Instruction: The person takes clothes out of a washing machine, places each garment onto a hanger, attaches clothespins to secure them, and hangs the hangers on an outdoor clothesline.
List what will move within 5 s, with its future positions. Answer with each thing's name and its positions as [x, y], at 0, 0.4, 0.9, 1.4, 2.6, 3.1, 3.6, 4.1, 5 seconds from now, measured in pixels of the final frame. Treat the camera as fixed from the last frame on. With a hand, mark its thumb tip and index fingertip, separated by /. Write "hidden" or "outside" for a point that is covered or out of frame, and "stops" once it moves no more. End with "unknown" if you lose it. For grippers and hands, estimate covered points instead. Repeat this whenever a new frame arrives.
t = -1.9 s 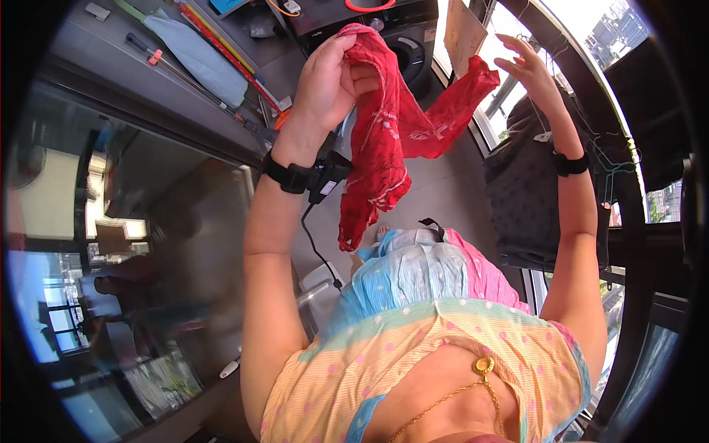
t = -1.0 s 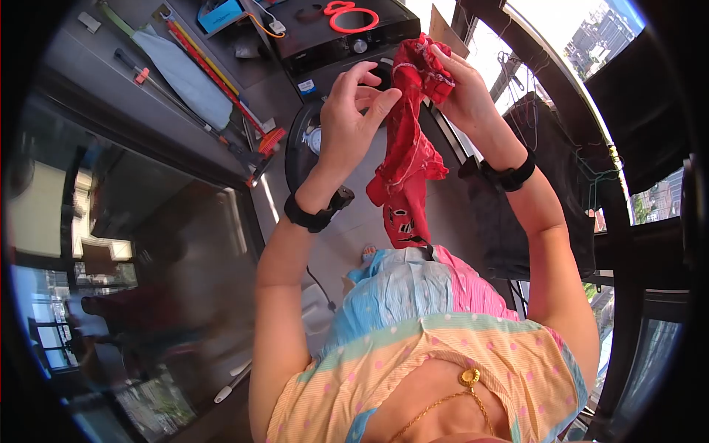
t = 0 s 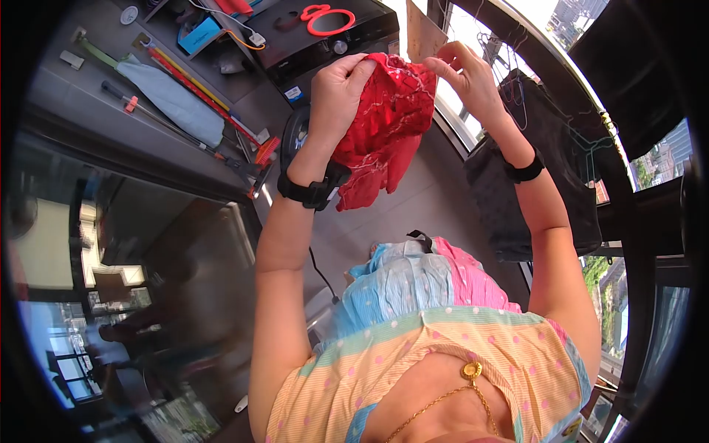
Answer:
red printed dress: [385, 124] [396, 149] [410, 148] [430, 146] [346, 162] [217, 227] [158, 224] [172, 178] [170, 179]
left hand: [369, 61]/[372, 59] [376, 130]/[366, 119] [342, 165]/[353, 123] [341, 180]/[357, 158] [264, 228]/[271, 207] [197, 281]/[183, 246] [148, 247]/[145, 228] [142, 220]/[136, 214] [152, 220]/[144, 207]
right hand: [427, 64]/[439, 55] [422, 57]/[411, 50] [463, 70]/[455, 56] [472, 112]/[470, 106] [383, 95]/[372, 79] [240, 150]/[239, 157] [166, 70]/[167, 69] [159, 4]/outside outside

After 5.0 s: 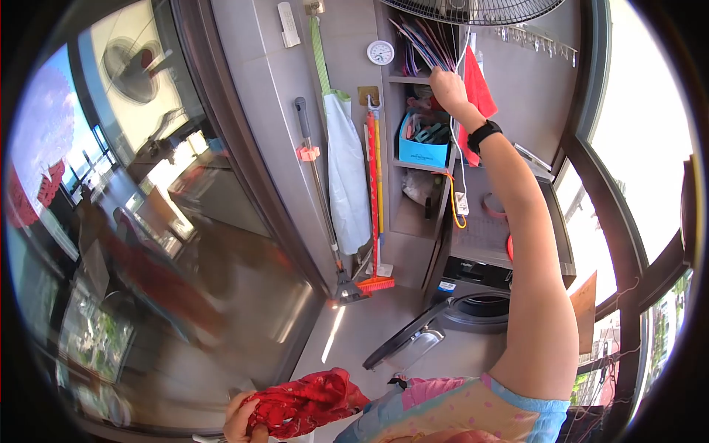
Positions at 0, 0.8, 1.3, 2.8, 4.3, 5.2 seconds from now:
red printed dress: [307, 403] outside outside outside outside outside
white clothes hanger: [434, 53] [449, 160] [510, 308] outside outside outside
left hand: [260, 427]/[256, 401] outside/[235, 436] outside outside unknown
right hand: [433, 78]/[439, 77] [464, 233]/[468, 229] [469, 399]/[480, 374] unknown

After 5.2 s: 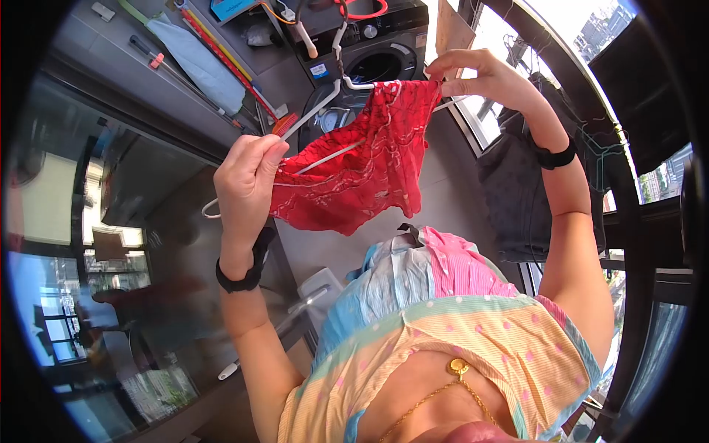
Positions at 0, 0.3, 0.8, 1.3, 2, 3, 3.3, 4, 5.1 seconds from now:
red printed dress: [366, 166] [367, 162] [374, 163] [465, 222] [580, 301] [604, 24] hidden hidden hidden
white clothes hanger: [341, 120] [343, 114] [346, 117] [462, 158] [596, 220] hidden hidden hidden hidden
left hand: [285, 145]/[278, 139] [279, 140]/[272, 133] [268, 145]/[263, 138] [365, 125]/[373, 113] [486, 99]/[483, 85] [441, 67]/[446, 42] [514, 113]/[525, 106] outside outside
right hand: [443, 91]/[430, 72] [477, 66]/[468, 64] [515, 55]/[512, 42] [520, 180]/[531, 160] [618, 369]/[626, 322] unknown

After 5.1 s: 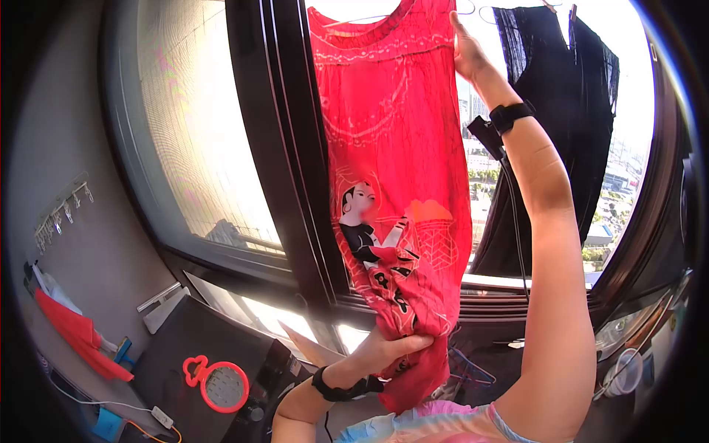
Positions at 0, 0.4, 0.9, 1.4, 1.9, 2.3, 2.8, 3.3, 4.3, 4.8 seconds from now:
red printed dress: [397, 194] [390, 252] [431, 238] [402, 215] [395, 215] [394, 221] [403, 211] [401, 196] [388, 156] [401, 181]
left hand: [427, 341]/[432, 312] [419, 314]/[423, 294] [397, 187]/[406, 192] [375, 208]/[360, 209] [373, 228]/[372, 229] [371, 246]/[365, 245] [418, 300]/[408, 294] [336, 370]/[330, 360] [309, 393]/[303, 386] [317, 389]/[312, 382]
right hand: [455, 13]/[438, 24] [473, 253]/[438, 270] [448, 187]/[440, 189] [436, 197]/[432, 190] [444, 225]/[441, 221] [443, 236]/[441, 233] [388, 253]/[390, 252] [327, 235]/[331, 242] [321, 228]/[321, 225] [327, 222]/[323, 220]

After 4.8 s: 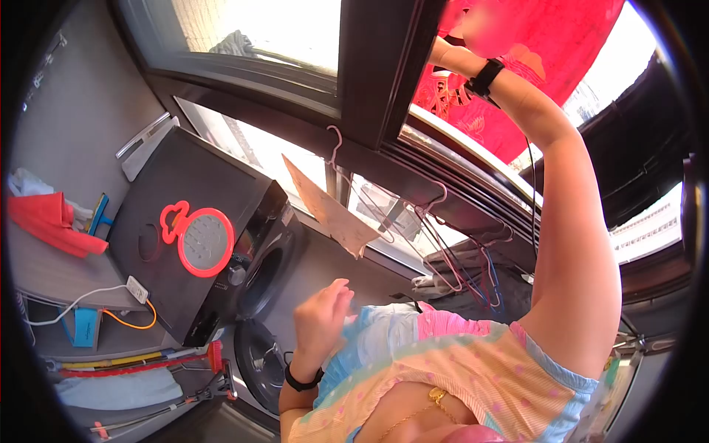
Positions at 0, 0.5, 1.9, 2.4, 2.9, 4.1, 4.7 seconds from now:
red printed dress: [521, 55] [484, 82] [514, 75] [478, 250] stops
left hand: [348, 295]/[342, 282] [360, 301]/[357, 291] [406, 408]/[400, 404] [374, 438]/[364, 434] outside/[315, 442] [347, 375]/[333, 373] [354, 381]/[343, 379]
right hand: [405, 54]/[399, 49] [541, 122]/[555, 131] [552, 123]/[557, 130] [358, 368]/[362, 359] [350, 356]/[352, 353] [255, 273]/[251, 270] [294, 311]/[292, 311]

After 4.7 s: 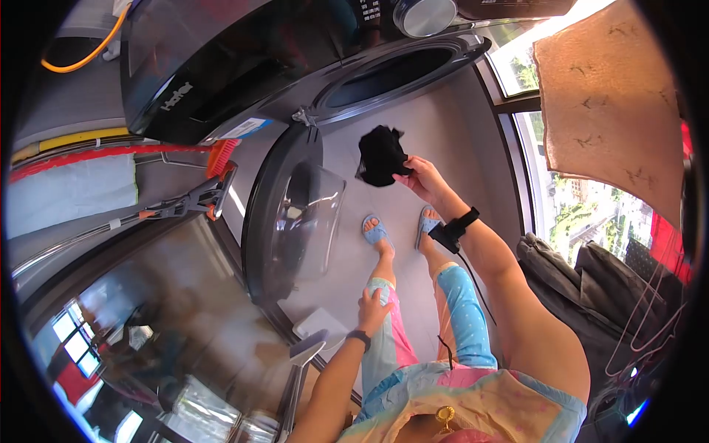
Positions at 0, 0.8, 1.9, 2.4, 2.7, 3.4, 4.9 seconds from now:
black bra: [382, 155] [505, 415] hidden hidden hidden hidden outside
left hand: [392, 305]/[378, 292] [522, 402]/[542, 372] unknown
right hand: [406, 162]/[401, 160] [513, 397]/[512, 381] outside unknown

